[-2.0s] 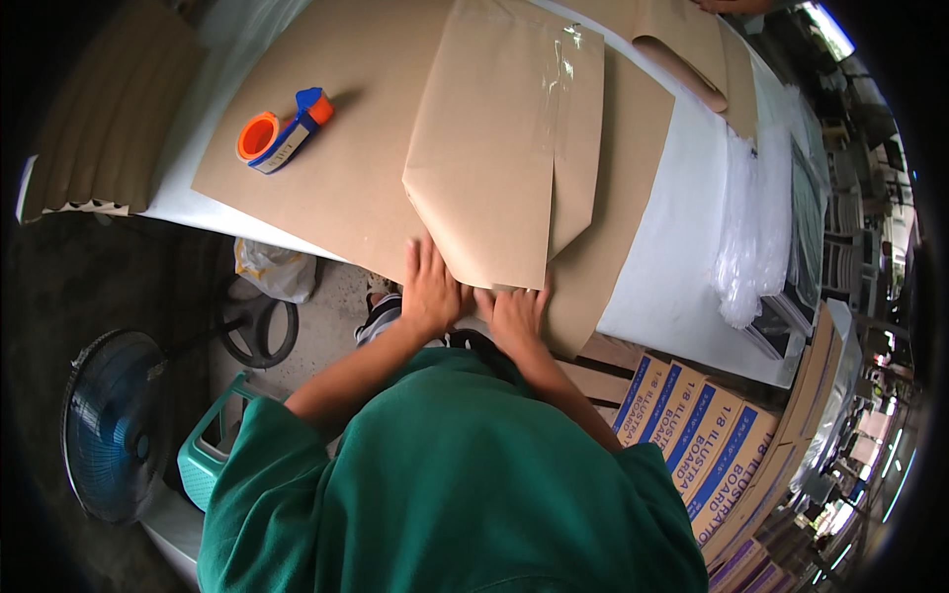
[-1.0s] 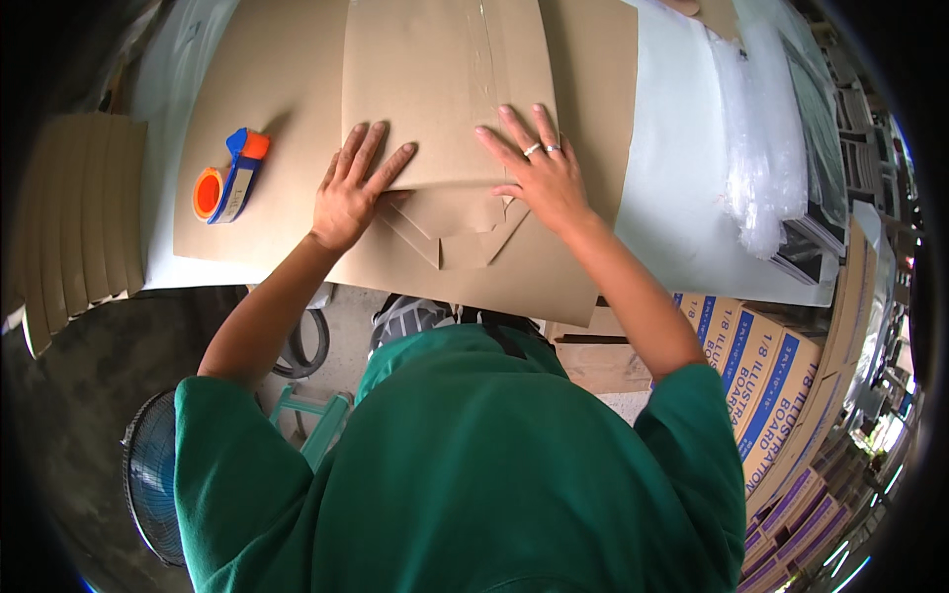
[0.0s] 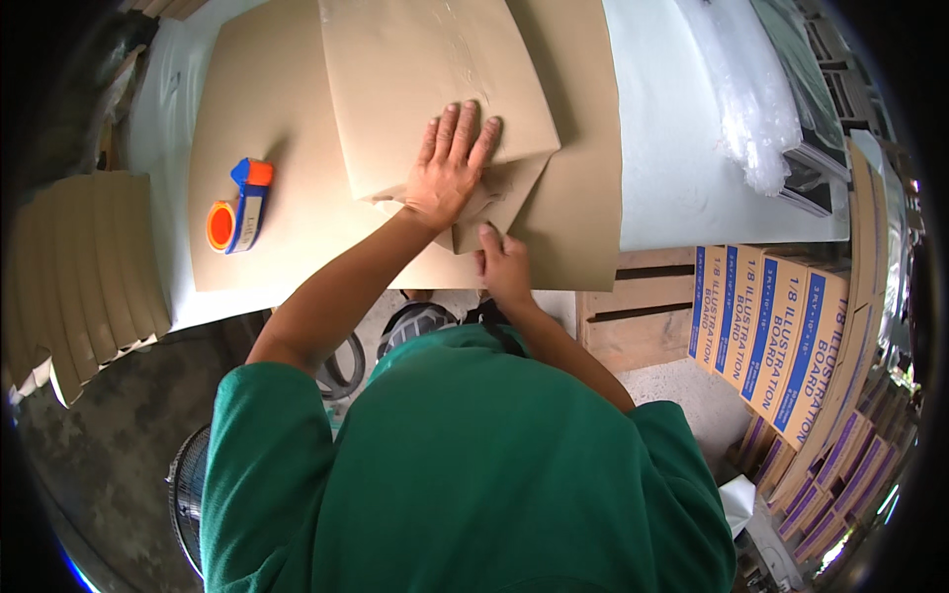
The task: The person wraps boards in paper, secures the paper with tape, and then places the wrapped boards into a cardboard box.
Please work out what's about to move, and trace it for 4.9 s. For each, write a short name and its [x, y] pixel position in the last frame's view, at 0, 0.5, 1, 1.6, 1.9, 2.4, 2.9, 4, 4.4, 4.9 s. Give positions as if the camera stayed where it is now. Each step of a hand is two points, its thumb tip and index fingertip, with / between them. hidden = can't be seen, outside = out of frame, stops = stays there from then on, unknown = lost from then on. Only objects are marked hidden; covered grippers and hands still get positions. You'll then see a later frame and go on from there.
brown paper-wrapped pack of boards: [433, 89] [437, 74] [438, 72] [462, 79] [450, 108] [460, 83] [447, 68] [429, 6] [462, 34] [55, 168]
blue and orange tape dispenser: [240, 208] [240, 208] [240, 208] [308, 101] [569, 98] [329, 202] [276, 133] [243, 164] [243, 164] hidden
left hand: [467, 161]/[494, 121] [450, 208]/[435, 181] [453, 136]/[450, 147] [318, 126]/[315, 59] [579, 98]/[591, 60] [336, 213]/[365, 156] [288, 172]/[270, 116] [247, 147]/[198, 76] [385, 180]/[340, 149] [153, 338]/[144, 293]
right hand: [485, 226]/[482, 255] [508, 142]/[504, 167] [469, 175]/[516, 148] [468, 164]/[510, 136] [456, 159]/[504, 133] [459, 161]/[510, 135] [518, 105]/[554, 93] [635, 47]/outside [551, 119]/[540, 91] [283, 165]/[300, 84]

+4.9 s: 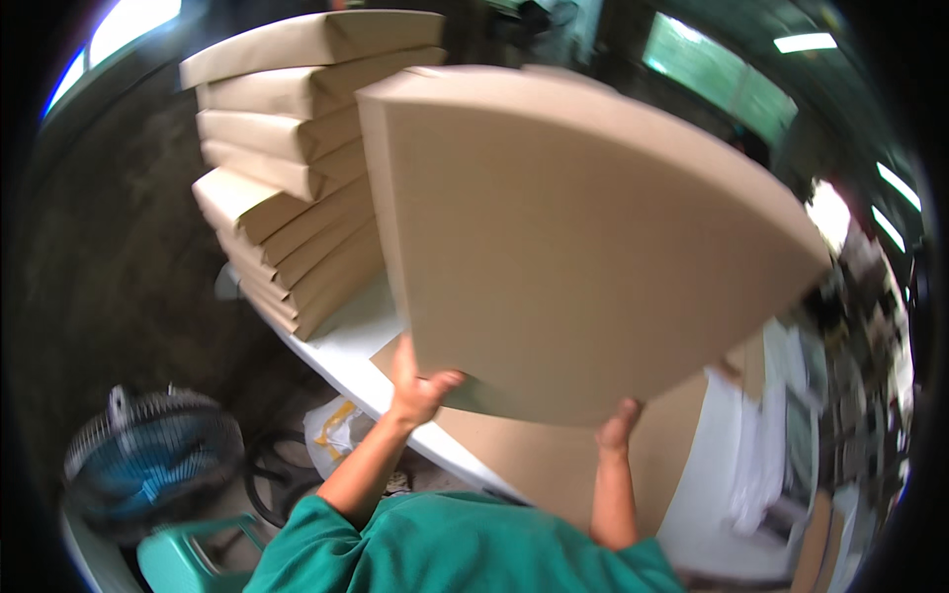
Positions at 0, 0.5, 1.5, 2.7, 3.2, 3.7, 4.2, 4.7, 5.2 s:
brown paper-wrapped pack of boards: [571, 237] [526, 320] [668, 452] stops
printed cardboard box: [805, 555] [805, 555] hidden hidden hidden outside outside hidden outside
left hand: [459, 377]/[442, 338] [426, 347]/[421, 332] [618, 397]/[602, 390] [663, 447]/[662, 426] [668, 446]/[667, 423] [823, 472]/[834, 451] [797, 592]/[809, 578] outside outside
right hand: [623, 402]/[621, 367] [542, 427]/[538, 427] outside unknown

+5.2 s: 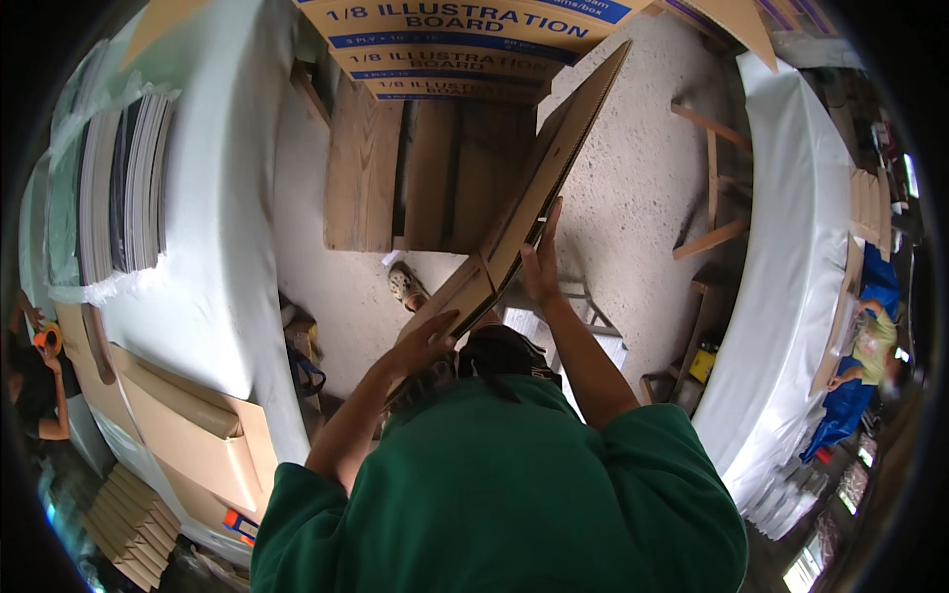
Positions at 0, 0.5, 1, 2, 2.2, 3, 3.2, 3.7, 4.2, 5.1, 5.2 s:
blue and orange tape dispenser: [242, 526] [242, 526] [242, 526] [242, 526] [242, 526] [242, 526] [242, 526] [242, 526] [257, 527] [419, 222] [443, 205]
printed cardboard box: [512, 237] [471, 271] [437, 248] [433, 243] [443, 265] [449, 228] [448, 227] [456, 219] [452, 201] [446, 210] [442, 211]
left hand: [453, 342]/[454, 313] [328, 258]/[330, 257] [298, 263]/[296, 243] [333, 124]/[335, 102] [394, 220]/[398, 188] [405, 265]/[397, 221] [403, 262]/[393, 220] [301, 312]/[285, 291] [264, 534]/[253, 542] [404, 251]/[400, 193] [430, 232]/[435, 182]
right hand: [523, 244]/[561, 204] [558, 311]/[593, 259] [586, 239]/[600, 194] [423, 265]/[469, 210] [446, 279]/[488, 237] [456, 230]/[486, 196] [461, 235]/[478, 202] [479, 221]/[488, 189] [481, 201]/[491, 173] [473, 217]/[478, 189] [465, 217]/[473, 191]

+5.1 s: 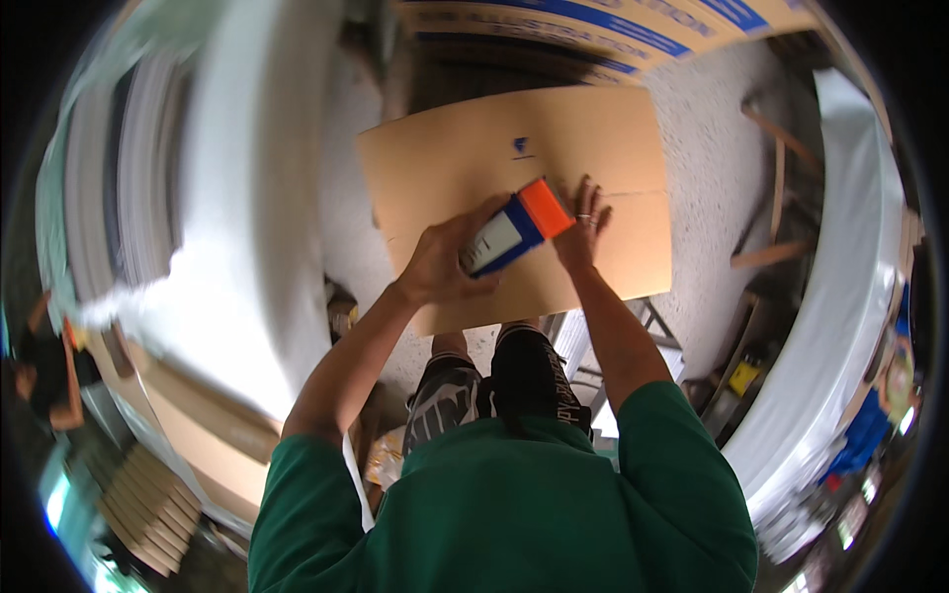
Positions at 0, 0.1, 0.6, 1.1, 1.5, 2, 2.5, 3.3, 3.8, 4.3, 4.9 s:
blue and orange tape dispenser: [512, 230] [551, 202] [550, 206] [557, 207] [550, 209] [555, 212] [555, 216] [640, 206] [642, 199] [413, 253] [454, 290]
printed cardboard box: [519, 200] [515, 201] [526, 204] [526, 204] [526, 204] [526, 204] [526, 204] [510, 209] [516, 199] [509, 206] [523, 219]
left hand: [496, 269]/[496, 196] [521, 242]/[534, 181] [488, 234]/[514, 194] [490, 234]/[518, 194] [482, 236]/[510, 195] [482, 238]/[516, 198] [479, 242]/[516, 202] [572, 235]/[598, 191] [602, 222]/[617, 183] [377, 282]/[398, 232] [431, 318]/[436, 266]
right hand: [554, 215]/[564, 185] [547, 215]/[559, 186] [555, 202]/[541, 207] [559, 203]/[548, 204] [552, 205]/[538, 203] [564, 204]/[553, 204] [557, 211]/[553, 209] [650, 184]/[646, 188] [643, 180]/[658, 178] [640, 174]/[657, 175] [677, 161]/[670, 172]

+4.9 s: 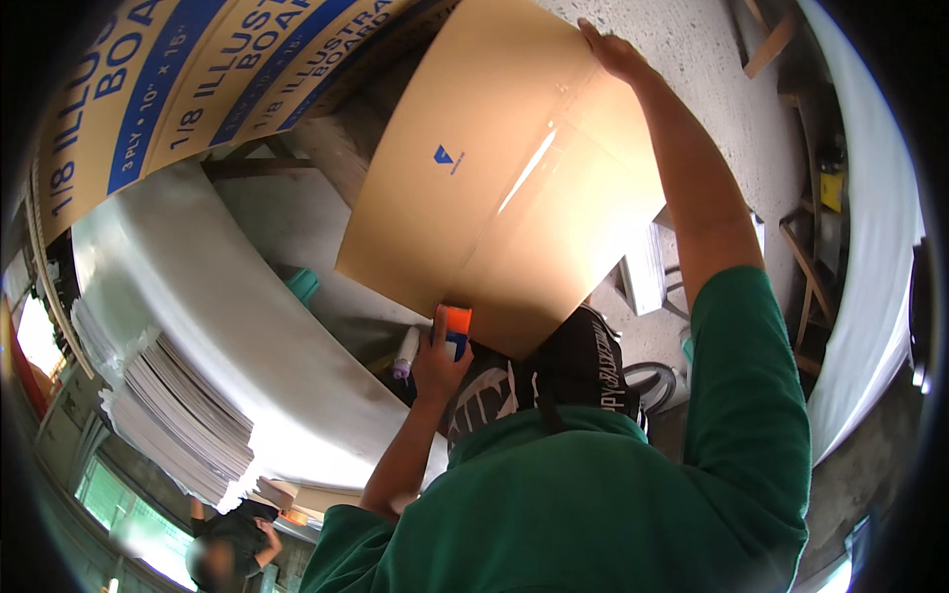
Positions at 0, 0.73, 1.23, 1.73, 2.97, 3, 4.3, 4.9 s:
blue and orange tape dispenser: [451, 332] [428, 386] [441, 338] [426, 375] hidden hidden [446, 426] [475, 444]
printed cardboard box: [504, 185] [507, 186] [513, 181] [510, 188] [504, 170] [502, 166] [427, 217] [458, 127]
left hand: [467, 348]/[438, 307] [448, 403]/[422, 364] [455, 359]/[432, 322] [448, 384]/[427, 351] [427, 337]/[406, 327] [421, 341]/[400, 331] [461, 418]/[418, 420] [487, 436]/[444, 439]
right hand: [575, 24]/[586, 37] [556, 64]/[586, 27] [473, 274]/[462, 237] [475, 313]/[452, 273] [757, 80]/[714, 68] [773, 98]/[728, 83] [551, 221]/[556, 207] [605, 104]/[599, 86]

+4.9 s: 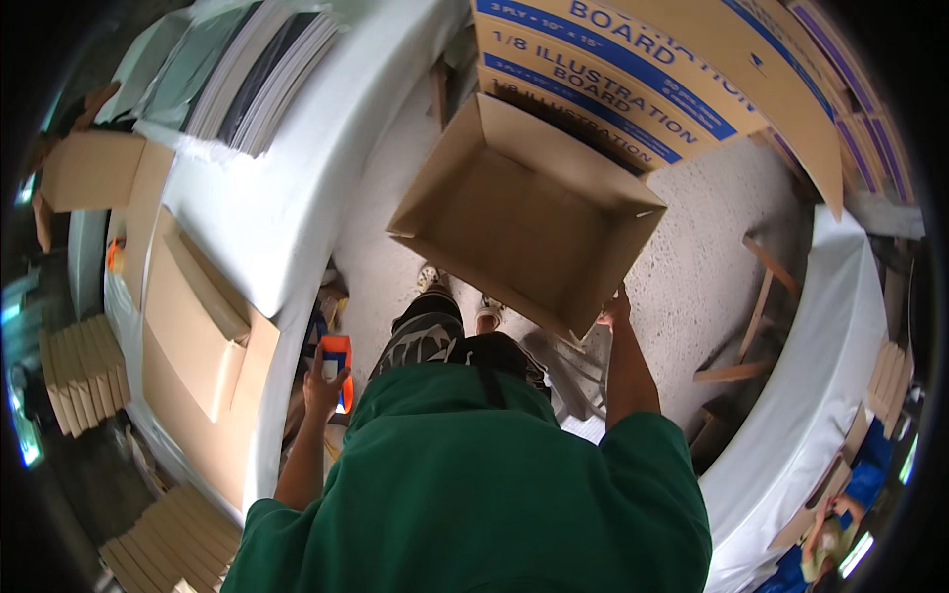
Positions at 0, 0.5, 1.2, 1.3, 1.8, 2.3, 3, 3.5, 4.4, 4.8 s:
brown paper-wrapped pack of boards: [193, 319] [193, 319] [193, 319] [193, 319] [224, 391] [359, 155] [476, 197] [471, 197] hidden hidden
blue and orange tape dispenser: [335, 368] [210, 399] [200, 474] stops
printed cardboard box: [526, 219] [489, 229] stops
large brown paper sheet: [200, 371] [200, 371] [200, 371] [200, 371] [200, 371] [200, 371] [200, 371] [195, 402] [189, 467] [174, 514]
left hand: [348, 372]/[319, 342] [227, 402]/[187, 397] [192, 438]/[178, 446] [183, 396]/[179, 389] [198, 396]/[215, 382] [237, 240]/[236, 190] [446, 174]/[430, 185] [452, 216]/[449, 212] [267, 484]/[253, 480] [196, 582]/[192, 586]
right hand: [605, 292]/[611, 283] [449, 247]/[432, 257] [135, 405]/[128, 393] [184, 287]/[202, 258] [232, 373]/[255, 362] [495, 221]/[516, 192] [508, 215]/[504, 222] [486, 230]/[506, 230] [301, 370]/[297, 350] [228, 287]/[211, 260]

